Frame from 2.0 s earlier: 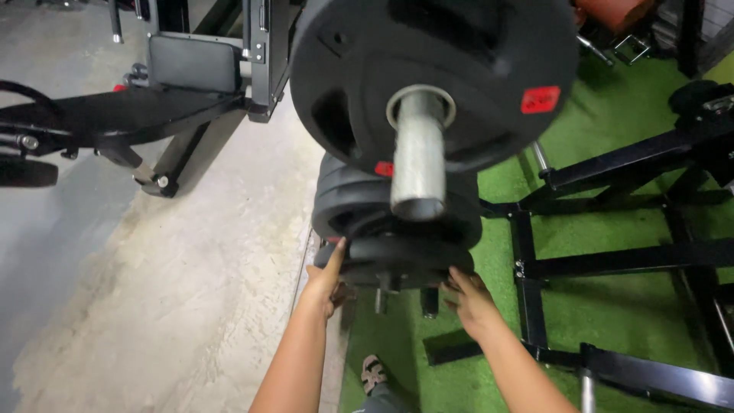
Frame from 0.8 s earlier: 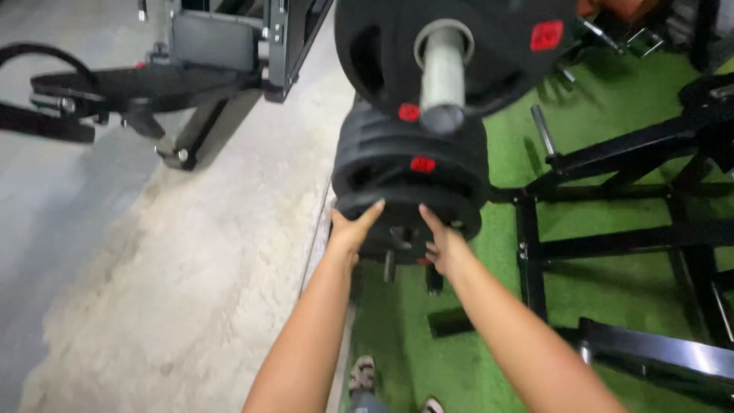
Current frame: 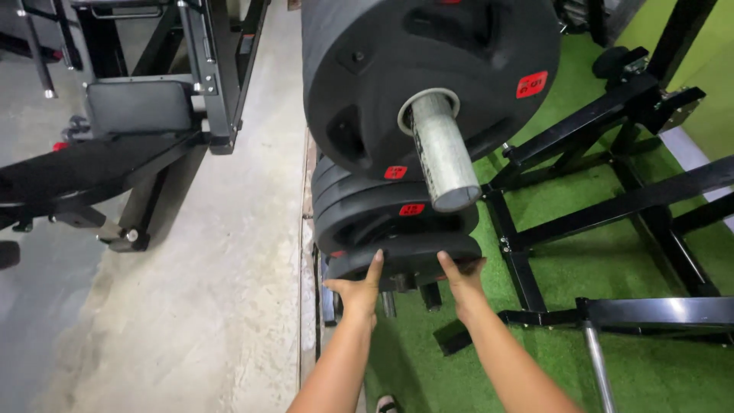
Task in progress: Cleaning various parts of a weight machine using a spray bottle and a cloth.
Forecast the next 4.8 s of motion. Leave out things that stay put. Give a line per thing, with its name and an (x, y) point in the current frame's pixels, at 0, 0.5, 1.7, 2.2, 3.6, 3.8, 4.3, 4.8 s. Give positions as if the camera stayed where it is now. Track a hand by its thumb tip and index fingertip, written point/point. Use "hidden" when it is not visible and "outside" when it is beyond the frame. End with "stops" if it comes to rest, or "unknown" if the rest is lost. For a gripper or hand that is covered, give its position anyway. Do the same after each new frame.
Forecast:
black weight plate with red labels: (401, 266) (401, 278) (456, 266) (456, 266) hidden hidden hidden hidden
left hand: (382, 258)/(323, 284) (382, 257)/(323, 286) (491, 309)/(476, 287) (641, 376)/(615, 344) outside outside unknown
right hand: (441, 258)/(483, 255) (440, 256)/(481, 252) (545, 309)/(538, 286) (702, 381)/(681, 356) unknown

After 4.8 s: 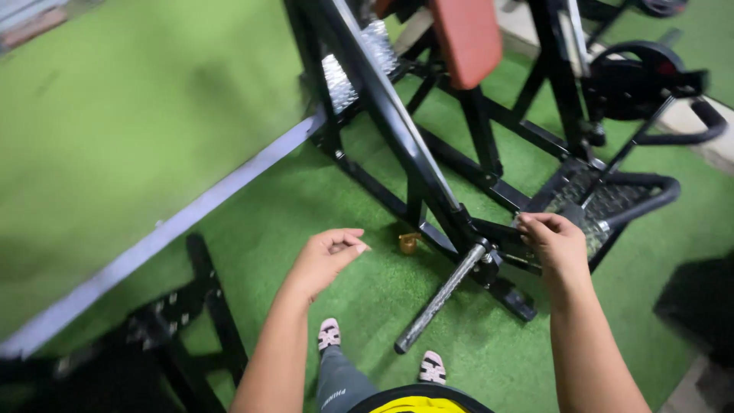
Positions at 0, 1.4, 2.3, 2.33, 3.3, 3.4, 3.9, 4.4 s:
amber spray bottle: (407, 243) (407, 243) (407, 243) (407, 243) (407, 243) (407, 243) (407, 243) (432, 273)
dark grey cloth: (570, 218) (570, 218) (595, 223) (595, 219) (500, 283) (498, 282) (505, 303) (506, 299)
left hand: (361, 247)/(362, 246) (443, 173)/(460, 159) (462, 193)/(469, 175) (462, 193)/(469, 175) (436, 244)/(446, 242) (432, 254)/(443, 252) (427, 269)/(436, 260) (428, 272)/(437, 271)
right hand: (526, 217)/(522, 217) (525, 235)/(566, 238) (595, 240)/(606, 239) (593, 235)/(604, 234) (491, 296)/(505, 304) (477, 293)/(493, 296) (493, 297)/(496, 297) (485, 295)/(494, 295)

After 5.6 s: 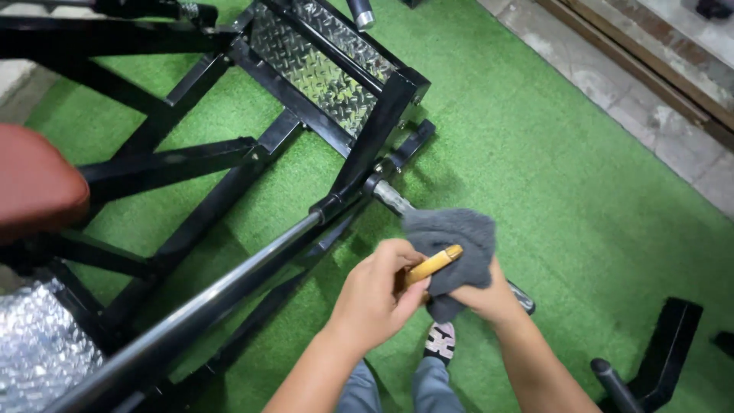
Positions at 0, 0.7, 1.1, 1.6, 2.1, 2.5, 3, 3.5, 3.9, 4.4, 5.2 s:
amber spray bottle: (422, 273) (336, 287) (334, 271) (380, 264) (339, 230) (367, 236) (368, 232) (331, 241) (323, 263) (327, 258) (329, 257)
dark grey cloth: (454, 247) (432, 254) (481, 260) (470, 243) (409, 189) (418, 199) (483, 263) (412, 209) (501, 276) (430, 217) (423, 213)
left hand: (424, 283)/(411, 257) (339, 270)/(342, 218) (348, 244)/(348, 227) (389, 262)/(385, 250) (349, 229)/(352, 190) (377, 234)/(377, 204) (381, 231)/(382, 204) (342, 215)/(338, 193) (334, 230)/(327, 214) (334, 223)/(326, 203) (341, 224)/(333, 202)
right hand: (440, 287)/(449, 239) (435, 262)/(435, 236) (464, 289)/(485, 245) (471, 250)/(494, 221) (374, 187)/(407, 175) (417, 241)/(440, 203) (481, 288)/(479, 245) (405, 208)/(421, 195) (503, 293)/(518, 272) (429, 207)/(438, 187) (411, 219)/(428, 179)

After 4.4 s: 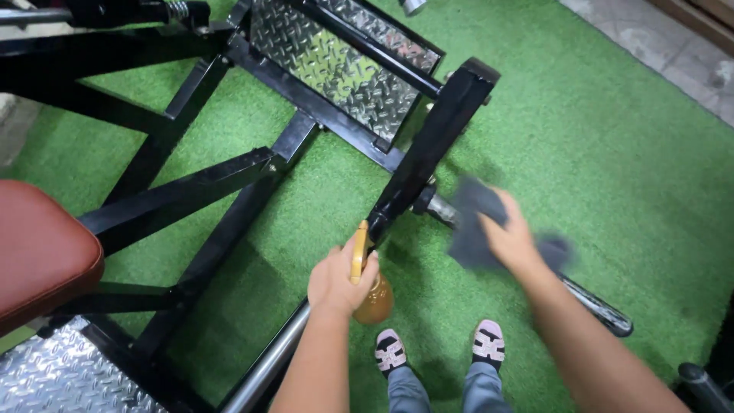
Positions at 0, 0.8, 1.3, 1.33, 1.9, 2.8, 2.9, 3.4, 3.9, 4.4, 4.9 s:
amber spray bottle: (369, 289) (378, 288) (469, 274) (481, 277) (518, 296) (408, 279) (409, 277) (403, 303) outside hidden hidden
dark grey cloth: (482, 227) (475, 226) (617, 298) (619, 302) (585, 310) (494, 181) (459, 191) (486, 224) (614, 303) outside hidden
left hand: (376, 255)/(362, 229) (384, 257)/(370, 229) (477, 265)/(475, 226) (486, 267)/(484, 229) (526, 285)/(521, 249) (396, 259)/(378, 223) (397, 260)/(381, 223) (401, 280)/(389, 244) outside unknown
right hand: (479, 216)/(488, 191) (461, 233)/(476, 185) (589, 308)/(605, 260) (597, 313)/(614, 265) (643, 316)/(618, 295) (509, 164)/(526, 154) (464, 187)/(495, 153) (479, 221)/(508, 177) (629, 311)/(621, 267) outside unknown

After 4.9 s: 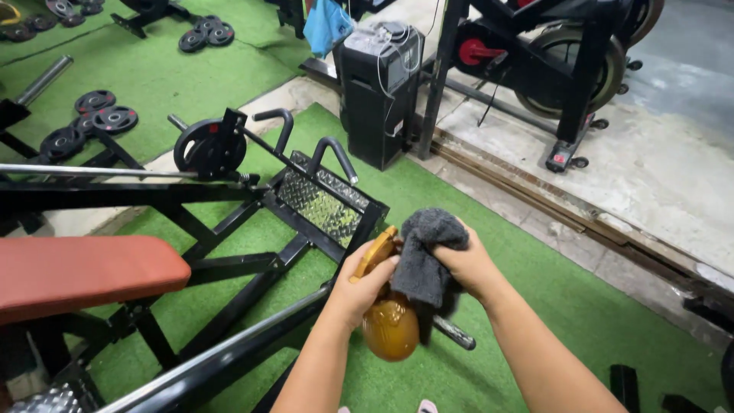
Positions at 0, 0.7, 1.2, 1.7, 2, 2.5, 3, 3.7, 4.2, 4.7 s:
amber spray bottle: (388, 312) (377, 317) (383, 305) (398, 299) (402, 306) (407, 300) (413, 306) (422, 312) (427, 307) (419, 310)
dark grey cloth: (428, 252) (415, 252) (438, 256) (425, 240) (421, 245) (432, 238) (420, 247) (439, 247) (447, 250) (436, 250)
black rubber ring: hidden hidden hidden hidden hidden (400, 249) hidden hidden (426, 260) (409, 259)
left hand: (398, 262)/(397, 243) (397, 272)/(387, 248) (387, 262)/(382, 247) (405, 261)/(389, 235) (412, 268)/(398, 241) (405, 261)/(390, 237) (416, 269)/(399, 239) (424, 272)/(405, 243) (431, 275)/(412, 252) (419, 275)/(405, 250)
right hand: (430, 246)/(426, 227) (412, 261)/(409, 231) (459, 242)/(444, 235) (417, 252)/(422, 215) (420, 248)/(425, 223) (419, 250)/(426, 218) (421, 249)/(429, 220) (434, 259)/(433, 233) (442, 250)/(441, 232) (432, 260)/(431, 238)

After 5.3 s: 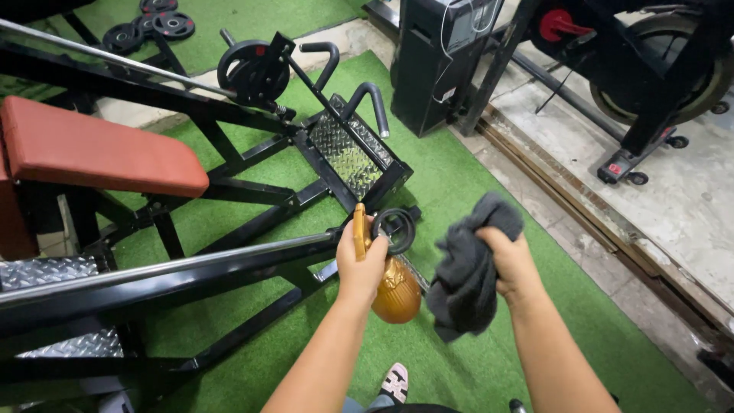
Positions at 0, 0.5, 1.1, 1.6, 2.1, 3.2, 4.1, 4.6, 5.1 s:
amber spray bottle: (391, 282) (402, 307) (386, 306) (347, 293) (358, 292) (391, 295) (384, 285) (392, 295) (388, 304)
dark grey cloth: (470, 266) (425, 241) (451, 274) (459, 261) (463, 260) (432, 262) (441, 261) (421, 239) (411, 248)
black rubber ring: (393, 231) (403, 244) (416, 263) (434, 240) (438, 237) (407, 239) (399, 225) (401, 232) hidden
left hand: (383, 236)/(371, 219) (413, 261)/(403, 233) (402, 267)/(399, 236) (397, 283)/(396, 261) (413, 287)/(409, 270) (406, 258)/(396, 237) (392, 244)/(382, 224) (413, 257)/(396, 230) (403, 266)/(393, 236)
right hand: (474, 238)/(483, 222) (430, 247)/(427, 215) (447, 274)/(434, 244) (460, 255)/(454, 238) (461, 254)/(457, 238) (418, 262)/(420, 243) (452, 245)/(450, 226) (426, 251)/(430, 220) (418, 250)/(423, 232)

